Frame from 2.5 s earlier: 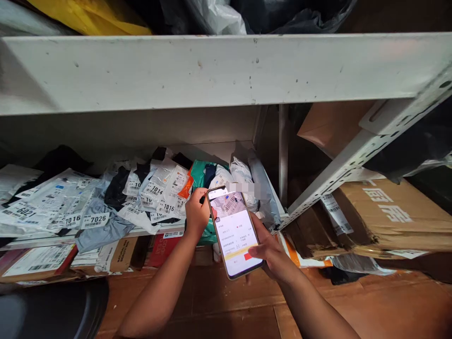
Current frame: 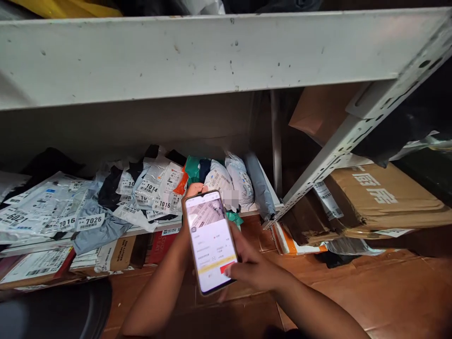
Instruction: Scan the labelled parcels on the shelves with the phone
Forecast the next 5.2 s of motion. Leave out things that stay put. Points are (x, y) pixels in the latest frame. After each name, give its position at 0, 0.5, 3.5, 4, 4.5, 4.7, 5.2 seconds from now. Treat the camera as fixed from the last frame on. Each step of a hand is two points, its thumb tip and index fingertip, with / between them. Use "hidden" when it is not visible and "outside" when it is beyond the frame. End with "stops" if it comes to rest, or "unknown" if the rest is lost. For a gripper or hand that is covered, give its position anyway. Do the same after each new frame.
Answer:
smartphone: (211, 242) (198, 271) (220, 253) (225, 241) (274, 209) (275, 205) (254, 209)
small white parcel: (239, 179) (239, 179) (239, 179) (242, 170) (235, 171) (233, 173) (233, 165)
dark navy parcel with white label: (214, 179) (222, 186) (232, 172) (232, 172) (214, 167) (209, 169) (209, 169)
right hand: (222, 280)/(211, 225) (214, 315)/(196, 245) (233, 291)/(215, 222) (238, 285)/(218, 219) (300, 205)/(268, 192) (298, 193)/(268, 189) (277, 195)/(248, 194)

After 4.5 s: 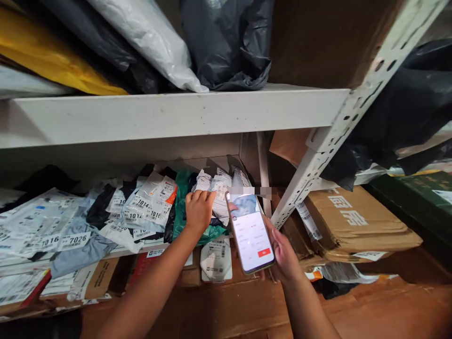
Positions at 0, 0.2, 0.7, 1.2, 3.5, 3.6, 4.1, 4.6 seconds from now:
smartphone: (250, 230) (253, 226) (232, 230) (230, 238) (232, 235) (232, 237) (232, 240) (236, 237)
left hand: (211, 199)/(214, 196) (208, 199)/(211, 199) (209, 204)/(212, 201) (210, 210)/(213, 196) (204, 214)/(202, 208) (203, 212)/(203, 208) (203, 208)/(206, 210) (204, 206)/(206, 208)
right hand: (269, 227)/(248, 213) (270, 215)/(249, 210) (250, 217)/(229, 215) (251, 225)/(229, 217) (249, 222)/(229, 215) (246, 239)/(231, 217) (240, 276)/(234, 223) (242, 269)/(240, 218)

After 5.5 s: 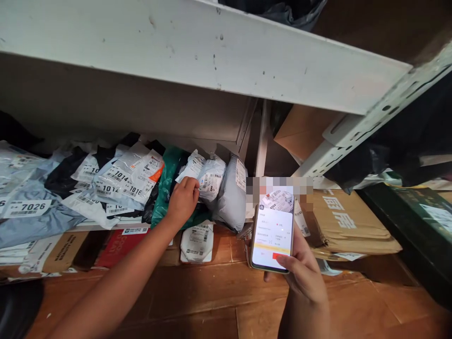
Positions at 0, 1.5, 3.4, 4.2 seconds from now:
smartphone: (273, 228) (273, 229) (281, 226) (282, 228)
grey plastic parcel: (232, 193) (232, 193) hidden (242, 193)
right hand: (277, 255)/(280, 211) (276, 256)/(274, 214) (297, 249)/(285, 212) (308, 248)/(286, 211)

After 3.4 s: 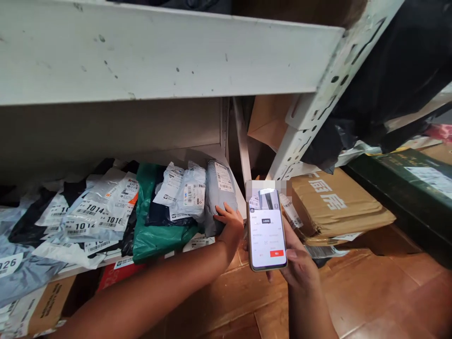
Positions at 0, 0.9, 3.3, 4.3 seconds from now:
smartphone: (266, 227) (267, 229) (261, 235) (235, 246)
grey plastic parcel: hidden (225, 198) hidden (229, 187)
right hand: (283, 250)/(268, 210) (294, 246)/(271, 207) (293, 251)/(261, 212) (232, 280)/(236, 226)

